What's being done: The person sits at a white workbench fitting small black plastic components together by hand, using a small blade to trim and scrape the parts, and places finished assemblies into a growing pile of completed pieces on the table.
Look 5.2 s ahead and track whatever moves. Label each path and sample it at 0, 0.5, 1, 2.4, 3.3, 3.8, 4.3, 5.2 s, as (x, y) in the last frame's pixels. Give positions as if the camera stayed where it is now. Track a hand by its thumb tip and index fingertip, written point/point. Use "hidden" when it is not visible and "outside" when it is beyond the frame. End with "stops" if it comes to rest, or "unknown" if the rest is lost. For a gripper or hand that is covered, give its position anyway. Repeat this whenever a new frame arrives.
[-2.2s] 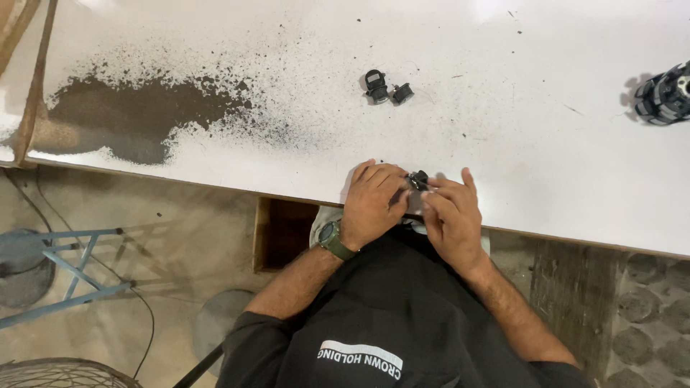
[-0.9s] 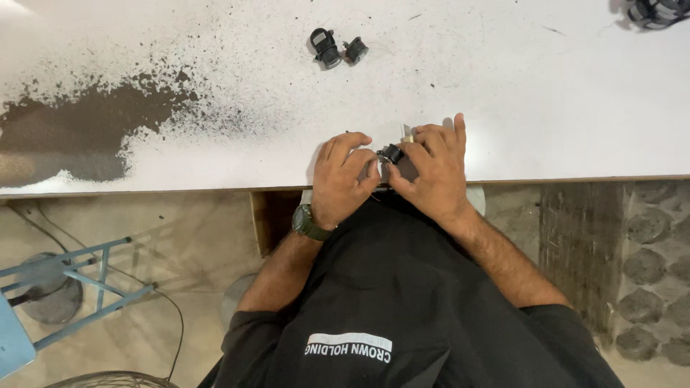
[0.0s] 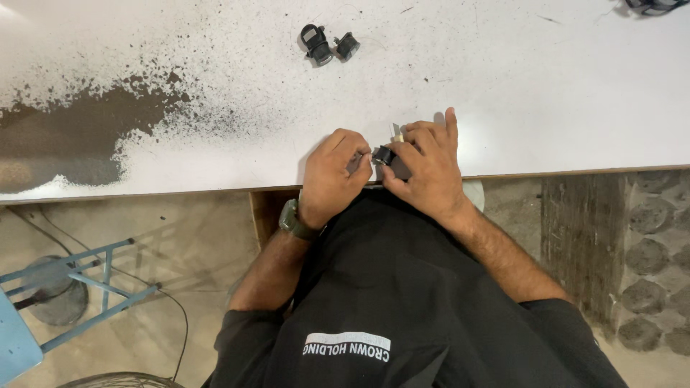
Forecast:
small blade with taped handle: (398, 134) (403, 166) (403, 174) (407, 132) (412, 130) stops
small black plastic component: (383, 156) (391, 154) (392, 156) (467, 82) stops
small black plastic component: (346, 45) (346, 45) (346, 45) (396, 157) stops
left hand: (366, 156)/(364, 150) (378, 166)/(371, 164) (380, 167)/(375, 166) (385, 155)/(378, 127) (530, 376)/(589, 353) (459, 283)/(498, 269) (379, 172)/(392, 147) (385, 165)/(386, 154)
right hand: (384, 170)/(391, 149) (399, 175)/(401, 169) (397, 175)/(398, 171) (395, 168)/(399, 143) (397, 163)/(406, 140) stops

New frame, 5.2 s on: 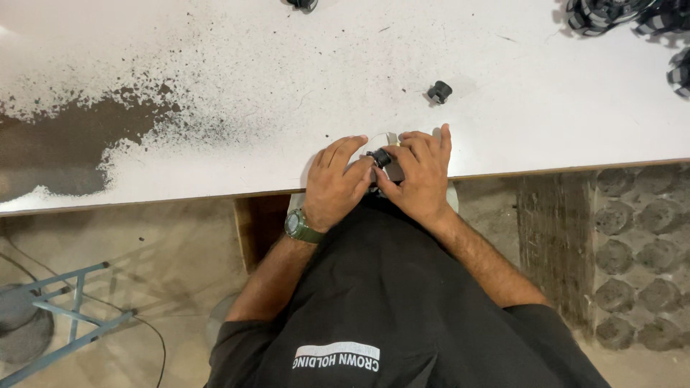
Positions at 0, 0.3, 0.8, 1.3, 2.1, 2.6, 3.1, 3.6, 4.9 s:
small blade with taped handle: (392, 140) (403, 153) (392, 179) (392, 180) (386, 180) (385, 175) (400, 137) (395, 145) (394, 149)
right hand: (378, 170)/(386, 149) (395, 168)/(397, 161) (387, 180)/(390, 175) (383, 181)/(388, 175) (385, 184)/(386, 181) (386, 179)/(384, 176) (390, 167)/(393, 147) (387, 174)/(388, 156) (381, 176)/(389, 160)

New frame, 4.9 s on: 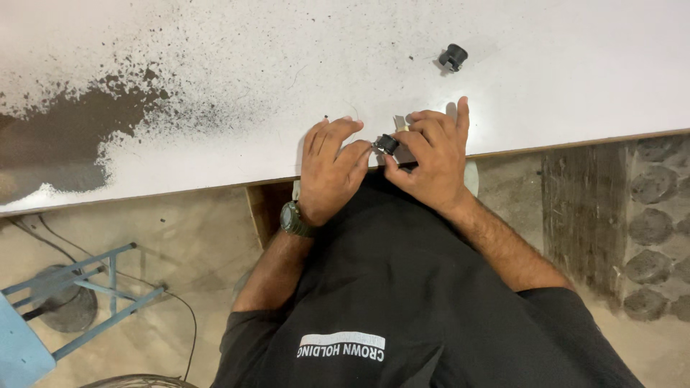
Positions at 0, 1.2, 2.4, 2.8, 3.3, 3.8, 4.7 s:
small blade with taped handle: (401, 125) (415, 144) (557, 79) (460, 104) (458, 107) (452, 105) (401, 102)
small black plastic component: (386, 144) (386, 147) (440, 22) stops
small black plastic component: hidden hidden hidden outside outside (338, 100) (378, 127)
left hand: (369, 150)/(366, 142) (372, 159)/(366, 156) (312, 137)/(309, 133) (291, 30)/(266, 17) outside (345, 109)/(337, 89) (367, 146)/(358, 123)
right hand: (388, 156)/(397, 138) (405, 161)/(407, 155) (541, 92)/(564, 84) (460, 116)/(472, 101) (458, 116)/(467, 103) (457, 118)/(452, 111) (379, 147)/(392, 112)

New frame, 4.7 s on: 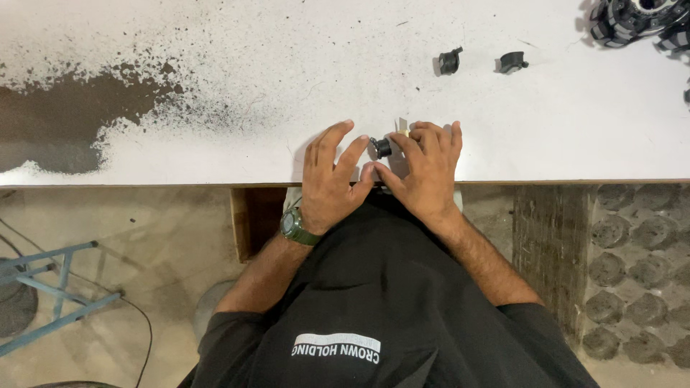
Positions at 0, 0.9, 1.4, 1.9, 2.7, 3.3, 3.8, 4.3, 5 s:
small blade with taped handle: (403, 128) (402, 134) (403, 134) (410, 142) (400, 167) (397, 176) stops
left hand: (369, 164)/(365, 141) (357, 174)/(347, 173) (373, 160)/(376, 149) (374, 163)/(373, 151) (372, 162)/(370, 153) stops
right hand: (378, 167)/(394, 137) (381, 162)/(395, 144) (383, 161)/(396, 144) (395, 165)/(402, 152) (396, 169)/(400, 162) (391, 174)/(395, 169) (390, 171)/(392, 165) (388, 170)/(390, 165) (391, 173)/(391, 173)

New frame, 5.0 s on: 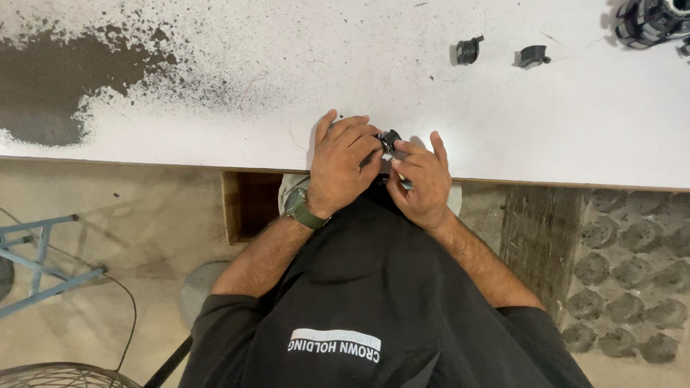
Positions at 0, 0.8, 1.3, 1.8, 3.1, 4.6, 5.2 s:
small blade with taped handle: (399, 167) (412, 139) (405, 127) (391, 132) (392, 172) (438, 115) (438, 121)
small black plastic component: (389, 140) (390, 136) (387, 140) (377, 151) (381, 148) (520, 37) (520, 37)
left hand: (378, 153)/(378, 147) (375, 154)/(371, 122) (366, 156)/(369, 146) (368, 150)/(367, 147) (367, 161)/(362, 159) (328, 10)/outside outside
right hand: (395, 165)/(397, 165) (408, 156)/(403, 147) (383, 153)/(397, 136) (378, 165)/(382, 142) (386, 170)/(389, 162) (437, 126)/(448, 117) (436, 130)/(445, 120)

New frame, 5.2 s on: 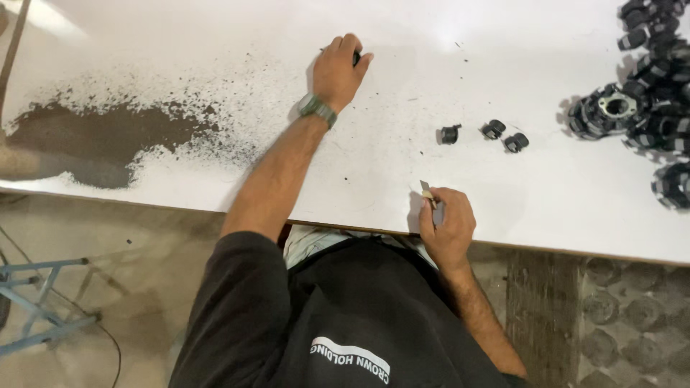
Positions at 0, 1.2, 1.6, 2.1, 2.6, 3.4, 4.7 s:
small blade with taped handle: (427, 192) (390, 191) (391, 194) (392, 196) (397, 198) (492, 211) (395, 236)
small black plastic component: (355, 57) (367, 198) (376, 211) (376, 212) (386, 215) stops
left hand: (373, 51)/(360, 47) (377, 208)/(368, 198) (361, 218)/(364, 180) (363, 217)/(367, 200) (376, 220)/(376, 213) (375, 226)/(373, 212) (378, 226)/(378, 220)
right hand: (426, 199)/(433, 191) (377, 226)/(384, 199) (378, 224)/(388, 205) (379, 221)/(390, 205) (386, 224)/(395, 209) (480, 223)/(497, 217) (387, 231)/(390, 225)

